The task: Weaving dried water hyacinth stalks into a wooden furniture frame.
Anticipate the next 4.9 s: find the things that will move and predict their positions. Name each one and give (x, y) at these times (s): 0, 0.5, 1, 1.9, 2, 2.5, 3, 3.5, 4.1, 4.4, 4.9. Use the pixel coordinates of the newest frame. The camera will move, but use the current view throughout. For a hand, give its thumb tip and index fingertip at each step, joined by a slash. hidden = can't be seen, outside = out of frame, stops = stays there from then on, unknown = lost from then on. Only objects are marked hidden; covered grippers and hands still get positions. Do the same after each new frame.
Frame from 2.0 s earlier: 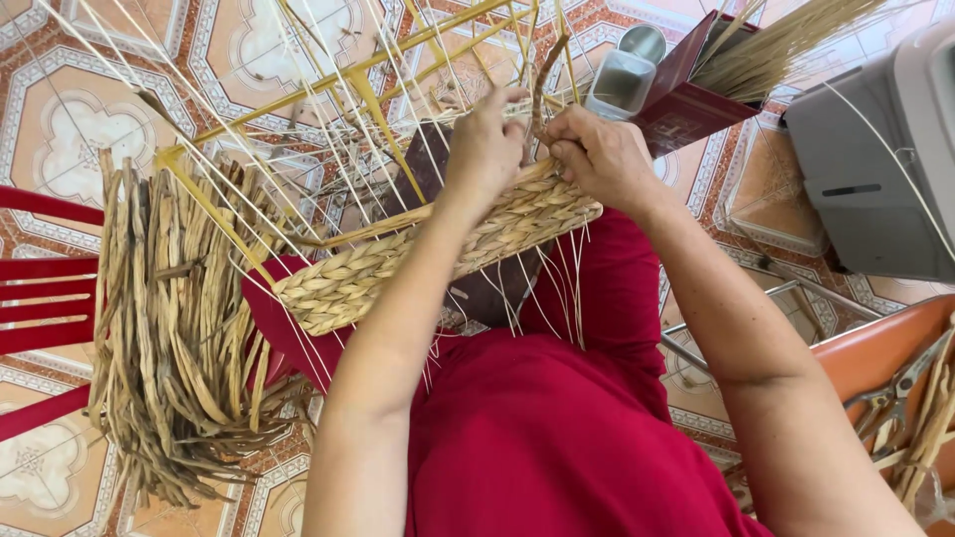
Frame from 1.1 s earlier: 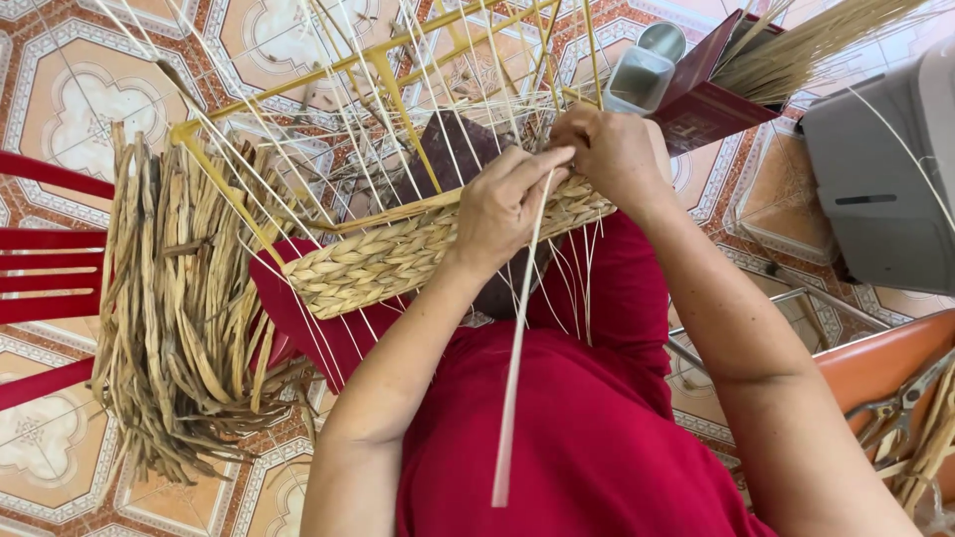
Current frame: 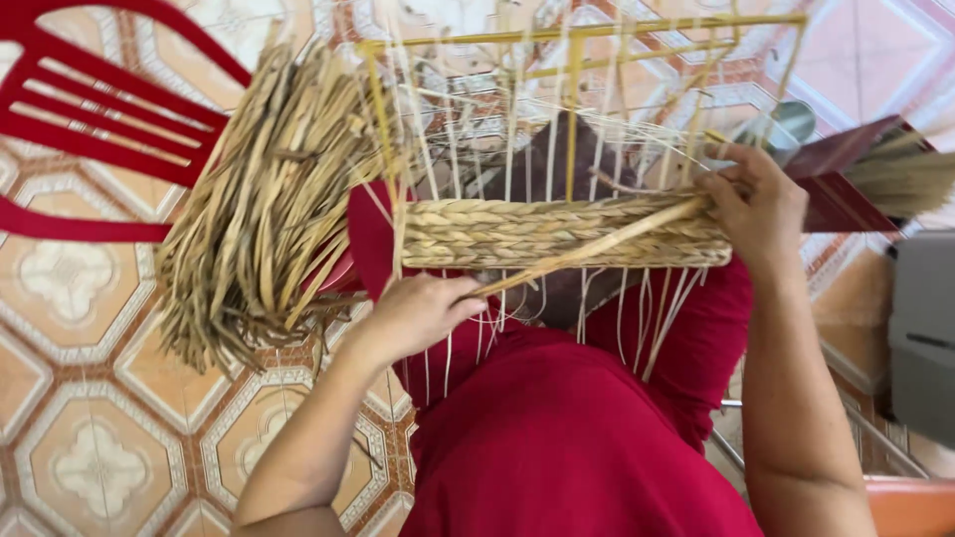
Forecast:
dried water hyacinth stalk: (560, 260) (503, 241) (503, 241) (503, 241) (503, 241) (503, 241) (503, 241) (503, 241) (548, 209) (538, 150) (765, 30)
long dried water hyacinth stalk: hidden hidden (287, 129) (71, 217) (271, 94) (405, 185) (457, 187) (478, 193) (495, 193) (466, 192) (481, 194)
left hand: (483, 301)/(478, 287) (292, 123)/(290, 119) (310, 130)/(296, 122) (315, 20)/outside (480, 94)/(522, 85) (684, 194)/(705, 179) (709, 179)/(709, 169) (708, 185)/(692, 185) (648, 196)/(669, 173) (637, 175)/(632, 175) (692, 142)/(691, 140)
right hand: (705, 180)/(718, 156) (752, 203)/(751, 197) (750, 222)/(745, 214) (735, 213)/(725, 209) (676, 225)/(680, 191) (742, 169)/(755, 149) (734, 193)/(748, 195) (731, 202)/(743, 197) (721, 148)/(732, 145) (684, 180)/(696, 155) (713, 159)/(717, 152)

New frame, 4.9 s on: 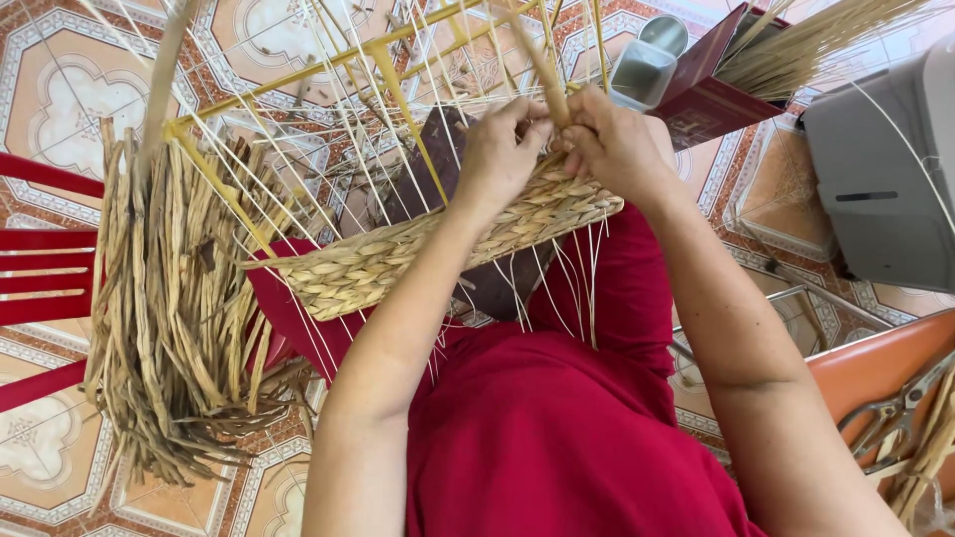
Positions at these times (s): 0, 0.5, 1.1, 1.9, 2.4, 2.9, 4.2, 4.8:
dried water hyacinth stalk: (515, 22) (366, 219) (371, 227) (389, 193) (333, 257) (333, 257) (347, 230) (356, 261)
long dried water hyacinth stalk: (366, 239) (351, 237) (357, 243) (339, 208) (320, 146) (278, 177) (332, 249) (304, 309)
left hand: (540, 120)/(541, 118) (509, 158)/(483, 114) (525, 196)/(514, 169) (510, 154)/(510, 150) (427, 104)/(478, 78) (429, 134)/(327, 20) (469, 182)/(470, 173) (470, 163)/(476, 169)
right hand: (564, 130)/(566, 122) (551, 143)/(536, 138) (542, 135)/(549, 124) (528, 146)/(535, 133) (525, 146)/(519, 133) (522, 152)/(513, 147) (507, 182)/(501, 150) (512, 160)/(511, 154)

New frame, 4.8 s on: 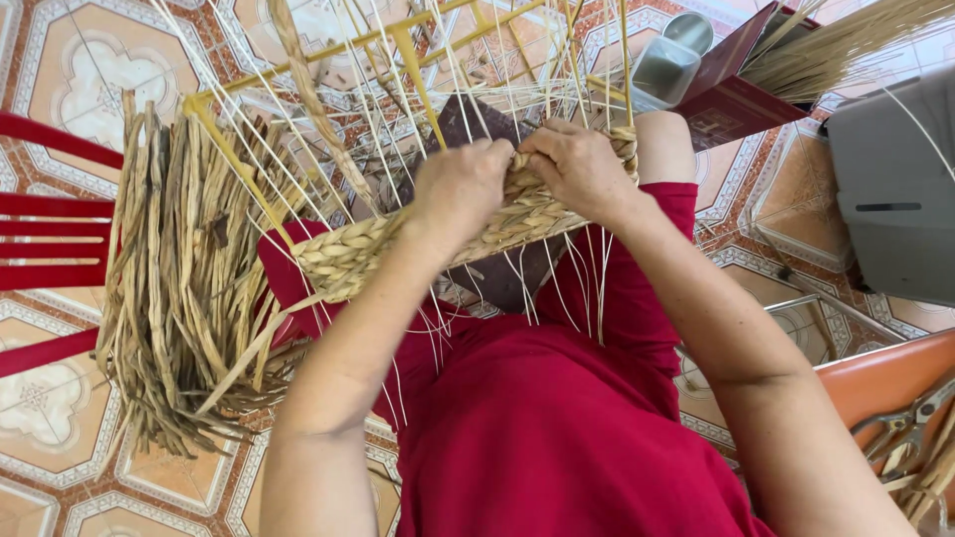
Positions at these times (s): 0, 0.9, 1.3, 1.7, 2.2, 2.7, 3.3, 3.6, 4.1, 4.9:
dried water hyacinth stalk: (373, 251) (356, 159) (296, 196) (342, 272) (347, 256) (404, 224) (404, 224) (404, 224) (404, 224) (329, 250)
long dried water hyacinth stalk: (321, 295) (467, 220) (467, 220) (467, 220) (471, 190) (326, 172) (342, 130) (309, 186) (338, 299) (321, 254)
left hand: (490, 157)/(495, 164) (443, 94)/(500, 98) (471, 145)/(435, 87) (463, 186)/(446, 178) (465, 196)/(452, 198) (355, 222)/(321, 233) (427, 92)/(475, 135) (268, 182)/(313, 189) (435, 170)/(386, 126) (442, 208)/(450, 195)
right hand: (533, 156)/(532, 151) (525, 144)/(521, 136) (527, 151)/(518, 147) (525, 146)/(533, 136) (507, 184)/(494, 159) (504, 160)/(515, 151) (516, 153)/(516, 134) (504, 153)/(510, 143) (504, 159)/(500, 158) (489, 187)/(482, 162)

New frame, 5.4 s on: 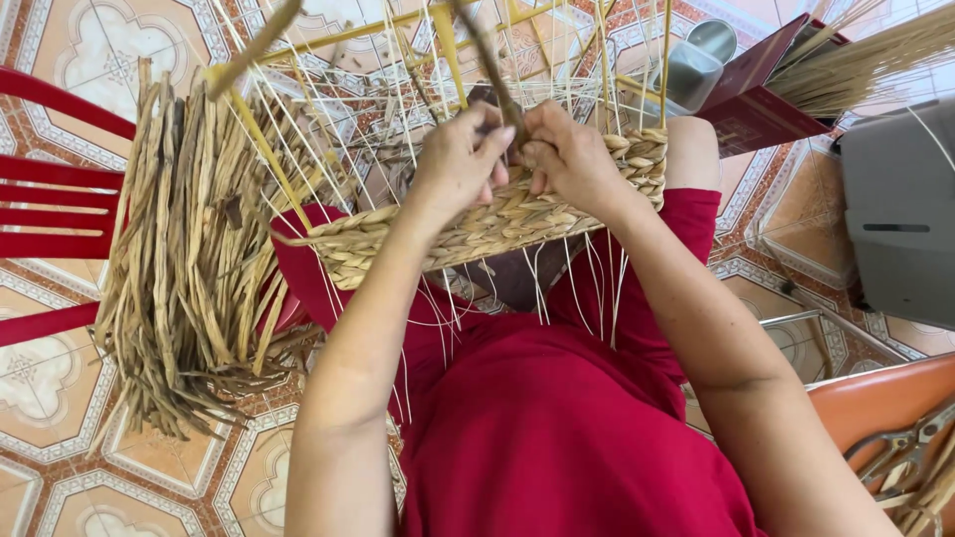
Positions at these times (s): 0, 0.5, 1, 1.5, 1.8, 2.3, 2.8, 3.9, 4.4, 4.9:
dried water hyacinth stalk: (485, 60) (366, 193) (401, 203) (410, 203) (363, 222) (414, 187) (361, 218) (424, 260) (420, 248) (433, 194)
long dried water hyacinth stalk: (336, 236) (336, 236) (336, 236) (336, 236) (336, 236) (420, 168) (379, 147) (402, 142) (352, 244) (426, 180)
left hand: (505, 146)/(514, 144) (465, 193)/(448, 162) (273, 204)/(276, 181) (346, 233)/(348, 223) (499, 269)/(452, 155) (394, 179)/(385, 161) (463, 133)/(455, 106) (386, 224)/(389, 228) (416, 276)/(384, 248) (428, 202)/(413, 182)
right hand: (527, 146)/(524, 141) (511, 164)/(495, 153) (508, 149)/(512, 139) (553, 81)/(548, 91) (502, 134)/(509, 134) (483, 184)/(480, 165) (498, 145)/(503, 128) (616, 121)/(607, 113) (673, 129)/(665, 124) (466, 192)/(463, 172)

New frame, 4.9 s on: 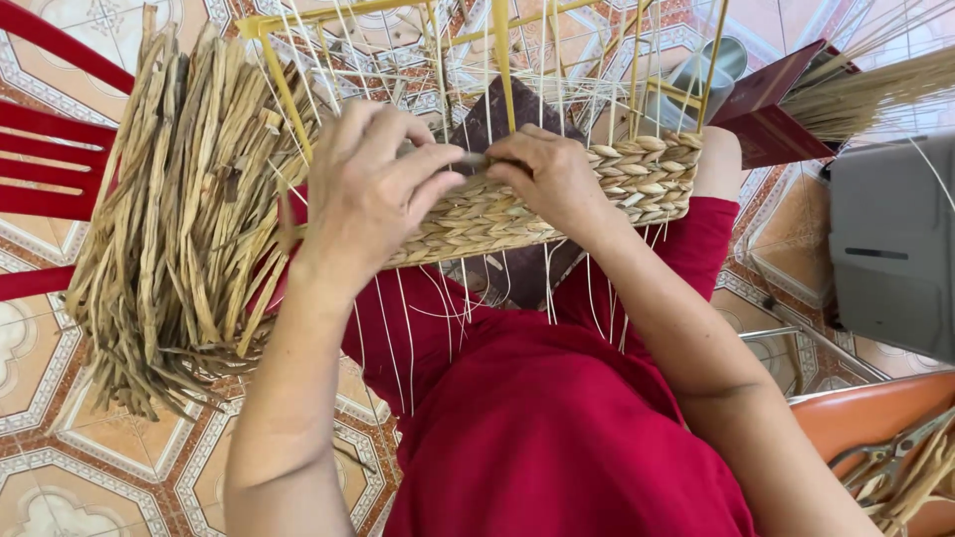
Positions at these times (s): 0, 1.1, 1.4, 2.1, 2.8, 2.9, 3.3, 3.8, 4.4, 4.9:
dried water hyacinth stalk: (460, 173) (342, 194) (432, 178) (426, 198) (317, 228) (315, 229) (410, 161) (405, 195) (385, 198) (382, 189)
long dried water hyacinth stalk: (455, 158) (319, 227) (275, 213) (351, 81) (205, 249) (257, 269) (233, 188) (292, 94) (266, 239) (364, 201)
left hand: (464, 179)/(451, 156) (453, 192)/(464, 169) (410, 186)/(415, 179) (429, 96)/(445, 114) (442, 211)/(419, 166) (439, 224)/(439, 168) (405, 176)/(388, 154) (423, 112)/(427, 129) (384, 191)/(367, 178) (363, 222)/(365, 211)
right hand: (491, 176)/(490, 154) (513, 148)/(499, 137) (466, 182)/(464, 148) (486, 146)/(484, 143) (473, 154)/(475, 142) (476, 156)/(475, 137) (448, 174)/(450, 164) (464, 150)/(466, 144) (449, 155)/(450, 146) (433, 188)/(420, 157)

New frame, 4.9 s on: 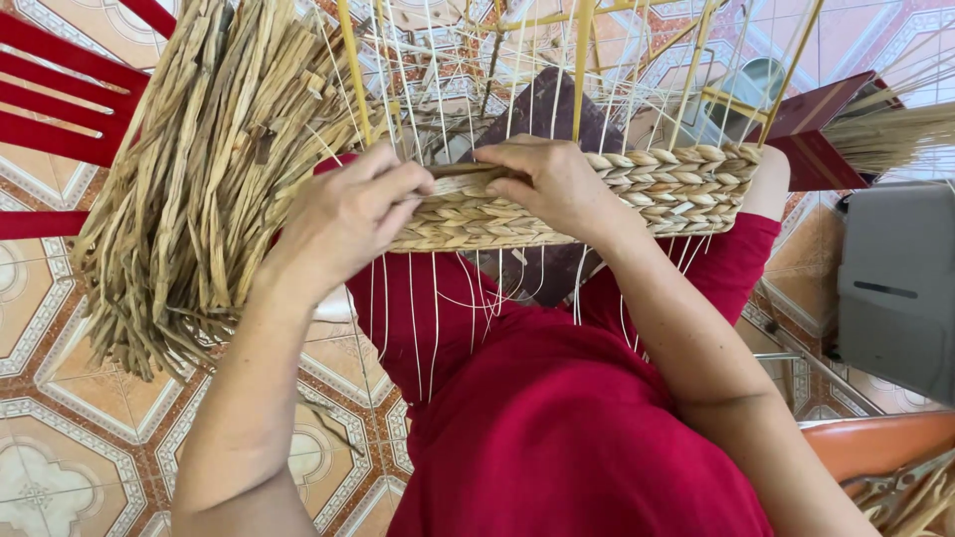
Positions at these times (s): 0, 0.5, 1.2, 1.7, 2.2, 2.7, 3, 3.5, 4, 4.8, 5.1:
dried water hyacinth stalk: (440, 172) (364, 129) (252, 150) (340, 184) (340, 97) (328, 251) (390, 188) (394, 186) (261, 85) (270, 200) (251, 187)
long dried water hyacinth stalk: (418, 182) (336, 185) (313, 246) (320, 248) (413, 166) (269, 142) (284, 232) (386, 190) (388, 196) (391, 206) (271, 263)
left hand: (413, 203)/(419, 192) (459, 160)/(457, 166) (435, 163)/(426, 113) (422, 196)/(442, 165) (441, 172)/(414, 163) (454, 149)/(466, 147) (393, 184)/(375, 178) (389, 193)/(383, 189) (411, 154)/(429, 140) (381, 182)/(367, 178) (377, 202)/(394, 165)
right hand: (489, 178)/(482, 144) (487, 156)/(489, 146) (476, 158)/(473, 152) (484, 152)/(486, 131) (453, 159)/(447, 148) (461, 149)/(458, 139) (445, 162)/(447, 145) (431, 188)/(426, 161) (441, 155)/(439, 141) (424, 168)/(423, 148) (435, 149)/(440, 127)

